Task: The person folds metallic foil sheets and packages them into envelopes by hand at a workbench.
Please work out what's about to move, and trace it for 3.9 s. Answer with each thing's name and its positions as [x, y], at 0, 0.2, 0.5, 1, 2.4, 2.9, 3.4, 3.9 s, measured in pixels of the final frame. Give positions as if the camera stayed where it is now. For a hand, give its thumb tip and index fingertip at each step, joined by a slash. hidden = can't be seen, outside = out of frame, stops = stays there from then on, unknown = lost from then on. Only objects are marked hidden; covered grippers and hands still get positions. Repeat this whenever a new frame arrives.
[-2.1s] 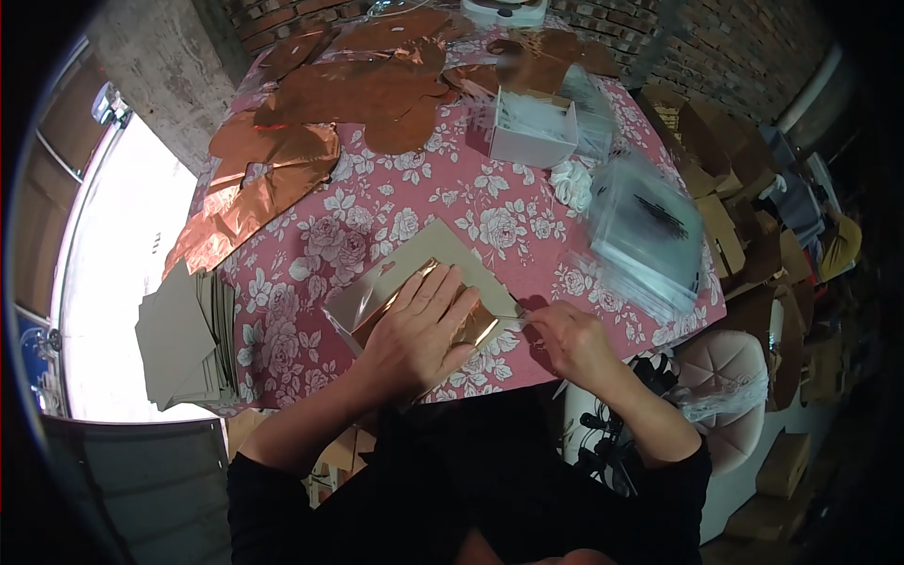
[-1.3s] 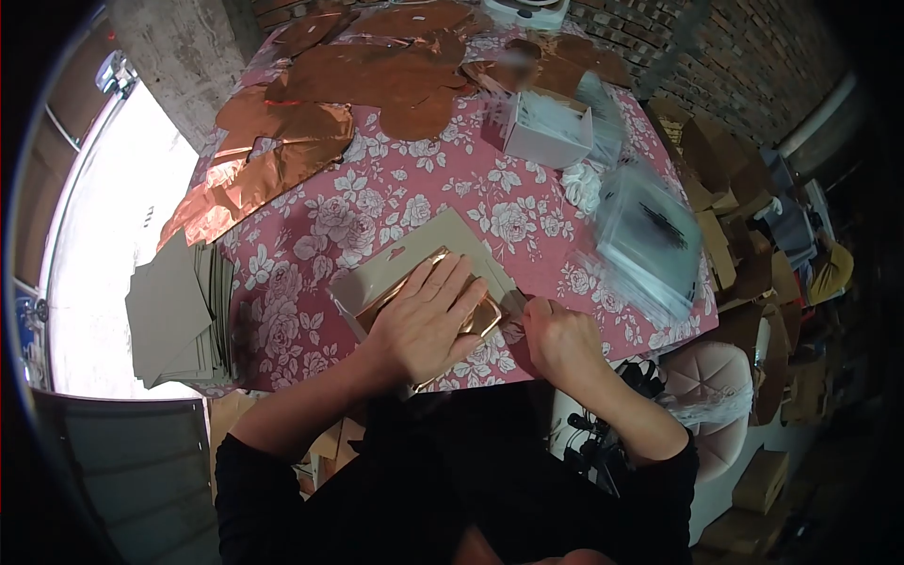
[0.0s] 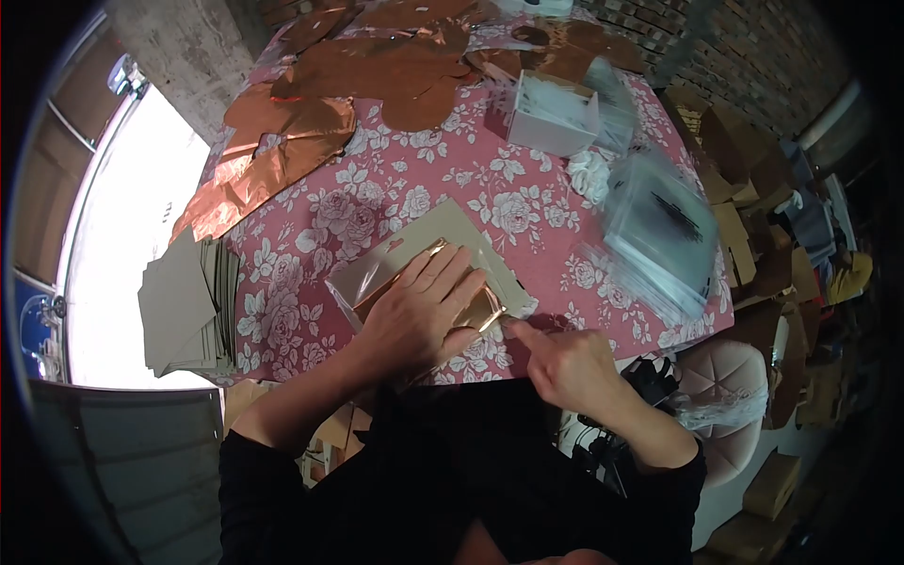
clear packet with card and folded copper foil: [428, 287] [432, 295] [450, 354] [453, 371] [469, 404] [467, 421] [465, 405] [398, 435]
left hand: [475, 332]/[481, 272] [479, 337]/[481, 278] [466, 356]/[454, 332] [474, 305]/[457, 277] [417, 382]/[421, 344] [408, 390]/[409, 374] [378, 378]/[386, 364] [302, 442]/[312, 430]
right hand: [539, 356]/[519, 324] [512, 420]/[506, 420] [497, 412]/[482, 416] [498, 408]/[496, 422] [566, 394]/[549, 382] [582, 444]/[557, 433] [529, 398]/[531, 402] [486, 412]/[468, 389]

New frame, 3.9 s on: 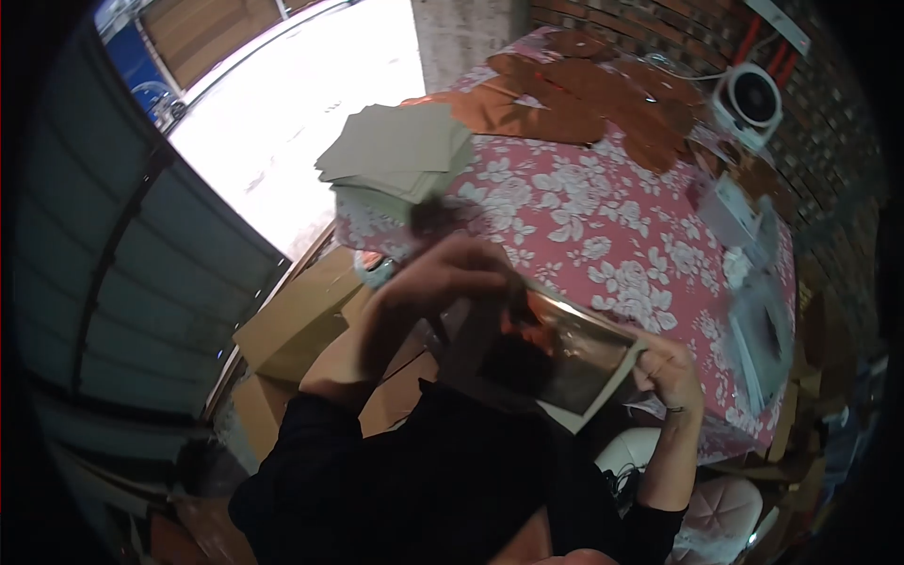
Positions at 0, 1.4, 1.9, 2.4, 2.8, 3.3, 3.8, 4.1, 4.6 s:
left hand: [504, 290]/[512, 290] [610, 355]/[619, 336] [390, 345]/[395, 344] [439, 95]/[437, 85] [549, 143]/[549, 137] [556, 138]/[553, 135] [554, 143]/[545, 140] [556, 130]/[547, 124] [510, 64]/[506, 68]
right hand: [640, 357]/[620, 345] [679, 286]/[629, 281] [635, 258]/[617, 252] [591, 222]/[582, 222] [594, 222]/[586, 222] [625, 167]/[627, 151] [626, 135]/[646, 130] [623, 130]/[644, 134] [580, 142]/[587, 130]

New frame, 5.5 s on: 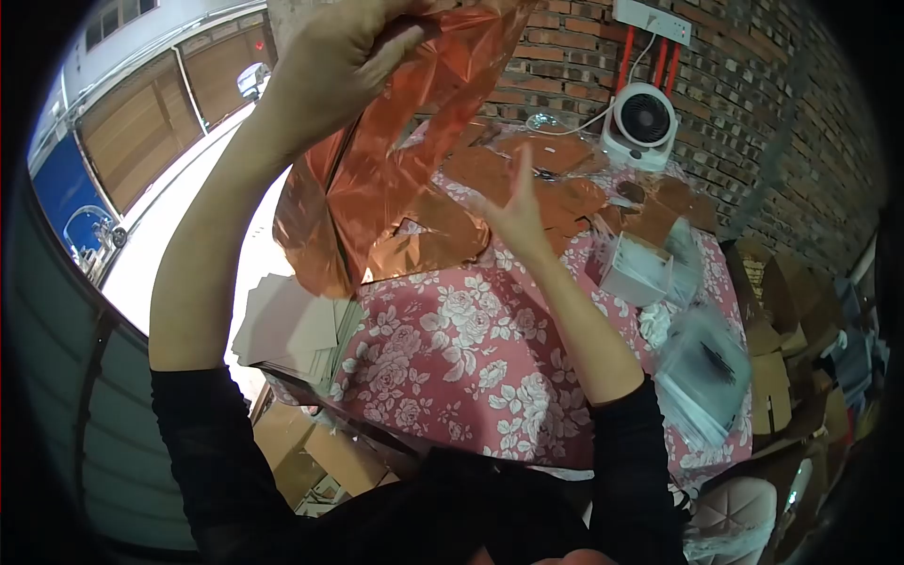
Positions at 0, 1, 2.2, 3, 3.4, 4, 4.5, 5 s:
copper foil letter A balloon: [381, 148] [522, 369] stops
copper foil letter balloon, rounded sheet: [537, 195] [537, 195] [538, 205] [540, 207] [535, 237] [545, 312] [516, 356] [547, 350]
left hand: [442, 26]/[445, 12] [519, 282]/[507, 284] [522, 230]/[524, 226] [518, 226]/[523, 216] [506, 279]/[518, 267] [488, 234]/[523, 263] [536, 261]/[535, 269] [542, 275]/[557, 273]
right hand: [466, 198]/[524, 144] [621, 406]/[628, 390] [553, 390]/[564, 345] [586, 328]/[593, 290] [558, 331]/[554, 301] [587, 336]/[599, 294] [516, 473]/[526, 393] [540, 463]/[556, 392]

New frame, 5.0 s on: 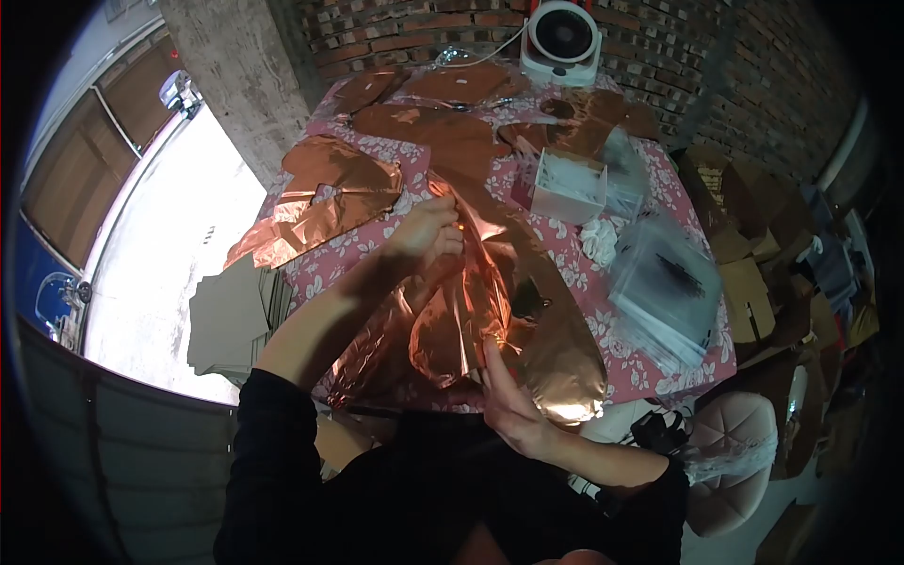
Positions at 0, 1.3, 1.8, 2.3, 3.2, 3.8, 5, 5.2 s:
copper foil letter balloon, broad sheet: hidden hidden [443, 138] [443, 138] [435, 129] [434, 134] [442, 123] [445, 117]
left hand: [455, 209]/[472, 204] [450, 299]/[457, 262] [423, 309]/[416, 294] [436, 176]/[429, 176] [422, 128]/[425, 124] [417, 144]/[430, 146] [437, 166]/[439, 154] [438, 165]/[439, 149]
right hand: [481, 417]/[486, 334] [545, 298]/[538, 277] [486, 318]/[479, 284] [484, 319]/[480, 284] [483, 310]/[478, 275] [446, 182]/[447, 173] [476, 100]/[474, 107] [493, 80]/[482, 83]

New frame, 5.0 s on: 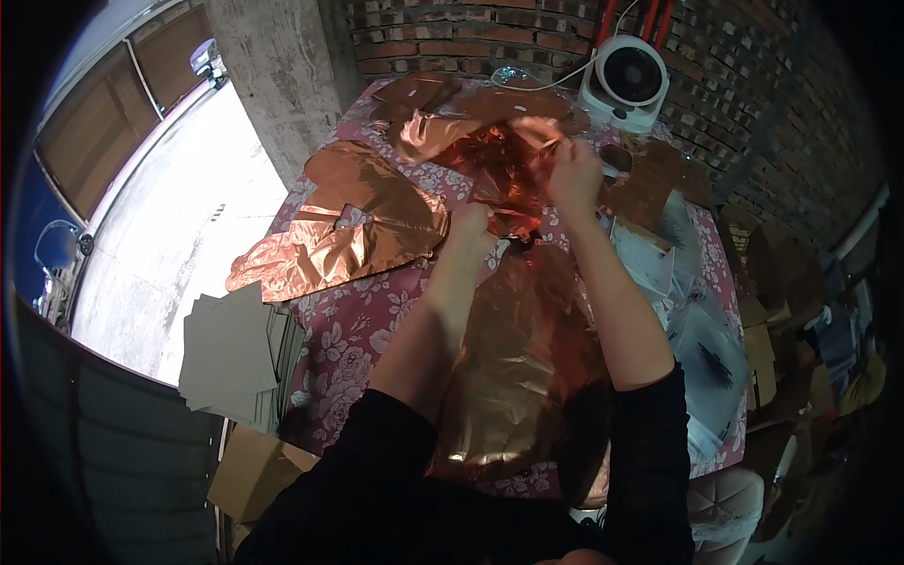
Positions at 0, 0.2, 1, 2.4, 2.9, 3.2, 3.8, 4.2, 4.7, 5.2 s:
copper foil letter balloon, broad sheet: [506, 162] [510, 156] [642, 168] [749, 367] [583, 433] [503, 446] [506, 376] stops
left hand: [490, 211]/[492, 194] [490, 208]/[492, 188] [471, 203]/[470, 193] [588, 296]/[592, 355] [571, 433]/[566, 433] [526, 387]/[544, 353] [484, 270]/[476, 252] [492, 234]/[491, 226] [520, 224]/[514, 209] [466, 370]/[478, 330]
right hand: [551, 145]/[546, 152] [575, 126]/[562, 126] [723, 141]/[718, 141] [835, 257]/[838, 239] [502, 539]/[498, 535] [548, 466]/[548, 441] [519, 395]/[534, 348] [520, 397]/[534, 348] [515, 390]/[526, 344] [541, 367]/[543, 324]

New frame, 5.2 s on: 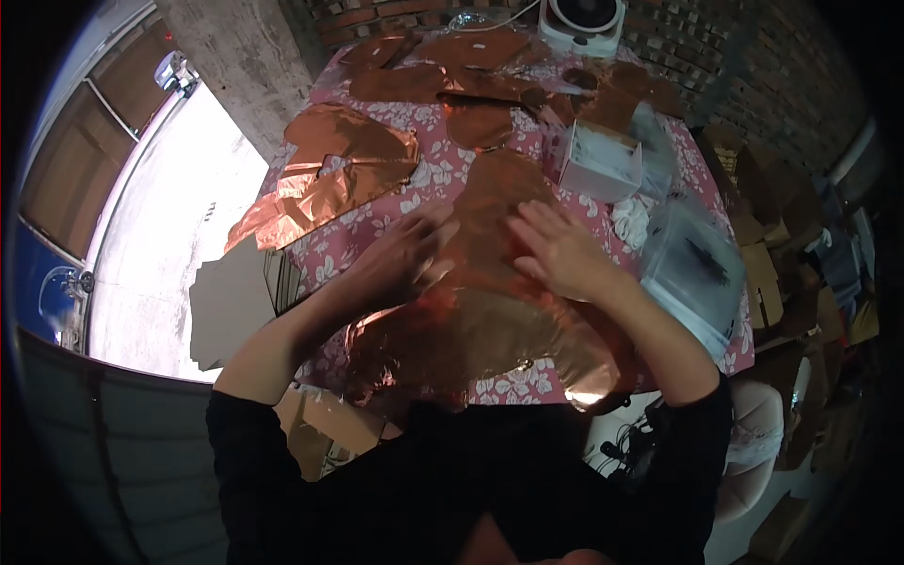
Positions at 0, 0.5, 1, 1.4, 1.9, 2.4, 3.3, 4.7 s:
left hand: [447, 270]/[453, 229] [469, 374]/[481, 307] [443, 427]/[469, 355] [436, 421]/[455, 358] [441, 399]/[454, 359] [435, 390]/[453, 361] [439, 403]/[457, 378] [435, 413]/[453, 384]
right hand: [523, 264]/[517, 222] [581, 378]/[589, 334] stops

